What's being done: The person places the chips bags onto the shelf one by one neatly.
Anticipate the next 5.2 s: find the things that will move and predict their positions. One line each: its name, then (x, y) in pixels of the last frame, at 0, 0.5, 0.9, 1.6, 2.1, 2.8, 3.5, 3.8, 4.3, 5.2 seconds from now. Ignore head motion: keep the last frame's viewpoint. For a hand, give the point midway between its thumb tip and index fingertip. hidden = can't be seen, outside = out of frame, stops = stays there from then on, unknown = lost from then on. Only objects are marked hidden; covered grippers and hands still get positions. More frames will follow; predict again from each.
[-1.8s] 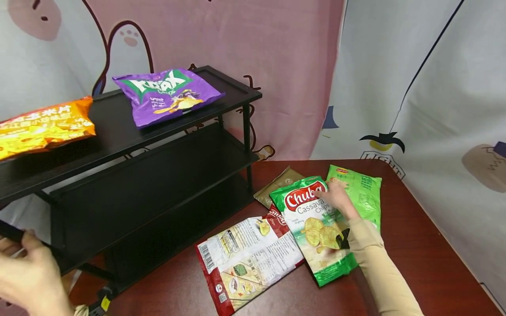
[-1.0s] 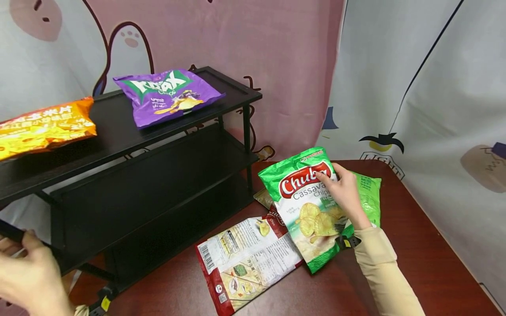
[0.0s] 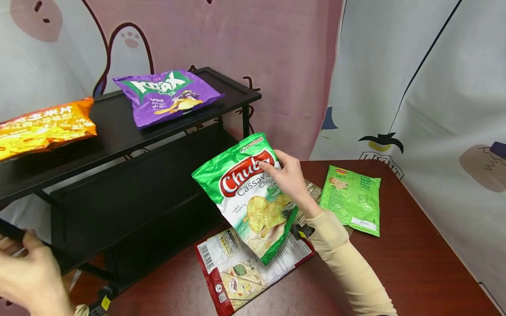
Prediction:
green Chuba cassava chips bag: (253, 199) (220, 198) (196, 200) (187, 209) (189, 206) (179, 198) (151, 208) (149, 216) (144, 216) (131, 210)
right hand: (266, 160) (234, 155) (213, 152) (209, 176) (196, 236) (182, 225) (152, 239) (162, 220) (175, 202) (163, 198)

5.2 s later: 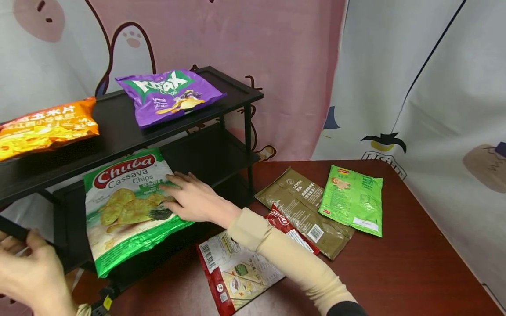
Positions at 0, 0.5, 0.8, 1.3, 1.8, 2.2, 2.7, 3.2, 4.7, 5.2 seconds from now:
light green Lay's chips bag: (353, 200) (353, 200) (353, 200) (353, 200) (353, 200) (353, 200) (353, 200) (354, 199) (333, 187) (332, 184)
right hand: (165, 198) (157, 234) (154, 230) (148, 226) (186, 212) (243, 197) (319, 190) (334, 197) (348, 172) (357, 178)

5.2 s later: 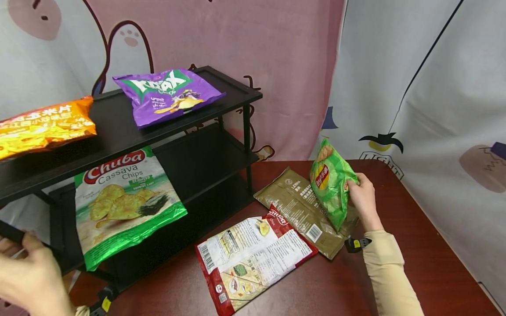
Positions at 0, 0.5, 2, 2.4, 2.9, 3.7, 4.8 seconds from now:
light green Lay's chips bag: (331, 183) (338, 183) (333, 192) (330, 192) (315, 199) (312, 201) (309, 188)
right hand: (355, 178) (383, 179) (315, 199) (316, 200) (305, 204) (339, 195) (331, 174)

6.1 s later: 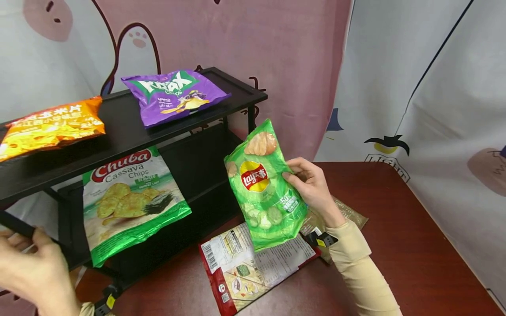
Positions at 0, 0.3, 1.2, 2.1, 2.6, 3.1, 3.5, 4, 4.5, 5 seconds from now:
light green Lay's chips bag: (263, 189) (239, 187) (220, 179) (220, 179) (216, 174) (211, 166) (212, 166) (210, 164) (203, 160) (201, 158)
right hand: (289, 171) (263, 166) (246, 152) (232, 207) (227, 199) (220, 190) (226, 188) (226, 190) (219, 188) (217, 185)

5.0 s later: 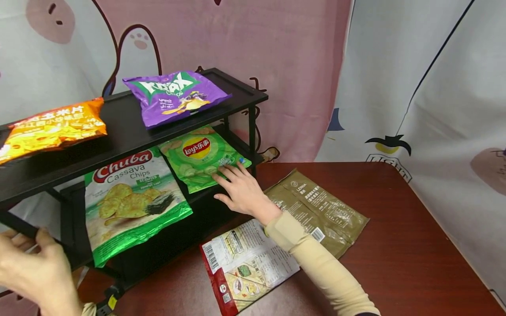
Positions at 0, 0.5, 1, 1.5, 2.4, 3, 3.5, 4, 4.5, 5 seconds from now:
red and white Chuba cassava chips bag: (257, 260) (257, 260) (257, 260) (257, 260) (255, 257) (255, 251) (263, 230) (285, 210) (303, 193) (301, 191)
right hand: (218, 185) (219, 186) (241, 187) (256, 229) (266, 270) (276, 252) (294, 226) unknown

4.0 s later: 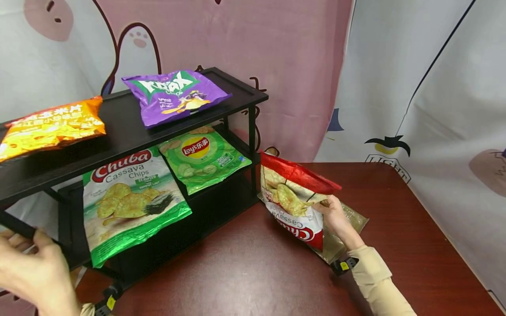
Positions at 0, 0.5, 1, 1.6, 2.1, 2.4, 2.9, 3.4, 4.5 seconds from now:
red and white Chuba cassava chips bag: (284, 210) (303, 193) (301, 191) (293, 194) (298, 199) (298, 203) (297, 202) (292, 206) (303, 200)

